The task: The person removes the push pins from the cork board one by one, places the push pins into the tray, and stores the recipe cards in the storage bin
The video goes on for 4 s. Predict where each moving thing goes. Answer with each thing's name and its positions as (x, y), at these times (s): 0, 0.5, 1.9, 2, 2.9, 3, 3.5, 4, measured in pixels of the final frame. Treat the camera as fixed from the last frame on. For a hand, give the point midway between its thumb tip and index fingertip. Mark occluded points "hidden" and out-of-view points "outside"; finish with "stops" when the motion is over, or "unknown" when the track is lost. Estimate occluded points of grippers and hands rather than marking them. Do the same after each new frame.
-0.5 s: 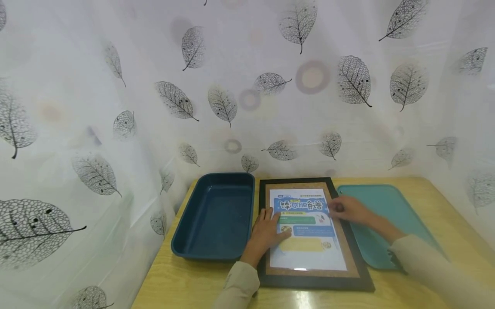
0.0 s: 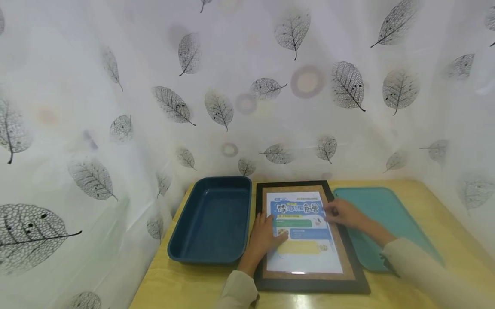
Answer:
laminated colorful recipe card: (300, 231) (300, 231) (300, 230) (300, 229) (283, 211) (276, 208) (237, 202) (215, 206)
left hand: (279, 225) (272, 228) (267, 220) (267, 219) (248, 203) (242, 201) (205, 199) (183, 202)

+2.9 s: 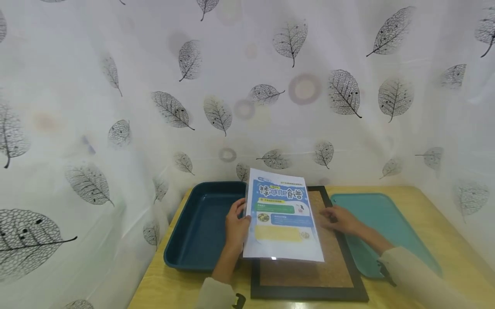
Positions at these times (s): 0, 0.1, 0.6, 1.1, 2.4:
laminated colorful recipe card: (281, 215) (274, 212) (235, 206) (213, 210) (212, 222)
left hand: (246, 207) (240, 205) (202, 203) (181, 206) (181, 216)

